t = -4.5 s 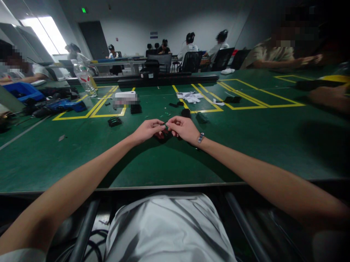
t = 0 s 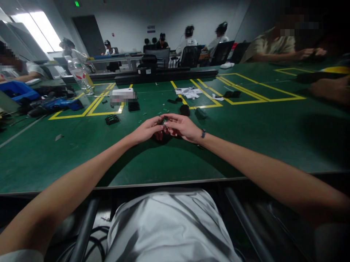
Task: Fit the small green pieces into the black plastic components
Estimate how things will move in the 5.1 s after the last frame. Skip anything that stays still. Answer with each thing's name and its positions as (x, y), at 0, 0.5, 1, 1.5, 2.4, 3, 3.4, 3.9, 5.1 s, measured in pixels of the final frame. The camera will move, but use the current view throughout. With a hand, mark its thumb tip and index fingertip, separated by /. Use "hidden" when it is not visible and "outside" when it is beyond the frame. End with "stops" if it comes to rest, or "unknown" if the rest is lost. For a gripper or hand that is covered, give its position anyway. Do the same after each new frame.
left hand: (166, 127)/(166, 126) (164, 126)/(166, 126) (165, 128)/(167, 127) (165, 128)/(167, 129) (166, 128)/(168, 128) (166, 128)/(167, 128) (166, 128)/(166, 129) (165, 127)/(166, 126) (165, 134)/(171, 119)
right hand: (165, 124)/(161, 117) (165, 123)/(161, 119) (165, 124)/(161, 120) (165, 124)/(160, 120) (165, 124)/(161, 120) (165, 126)/(161, 120) (166, 124)/(163, 116) (166, 122)/(165, 121) (164, 124)/(166, 124)

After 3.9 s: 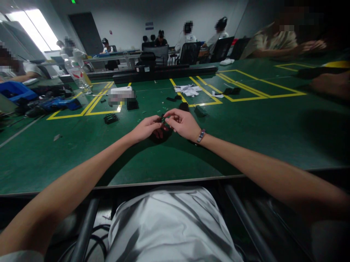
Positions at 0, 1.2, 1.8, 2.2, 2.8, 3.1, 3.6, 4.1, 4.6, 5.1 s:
left hand: (164, 125)/(165, 125) (164, 132)/(170, 117) stops

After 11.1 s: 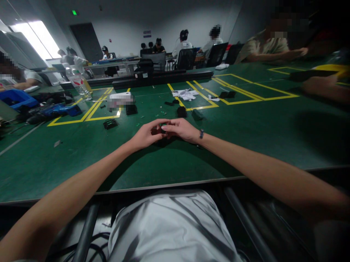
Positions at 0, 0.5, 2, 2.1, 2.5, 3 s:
left hand: (164, 136)/(169, 122) (164, 136)/(169, 122) (166, 137)/(170, 121) (167, 136)/(169, 120) (164, 133)/(167, 123) (163, 134)/(164, 127)
right hand: (163, 128)/(161, 130) (163, 128)/(161, 130) (161, 131)/(166, 135) (161, 130)/(166, 135) (162, 128)/(162, 130) (162, 131)/(162, 131)

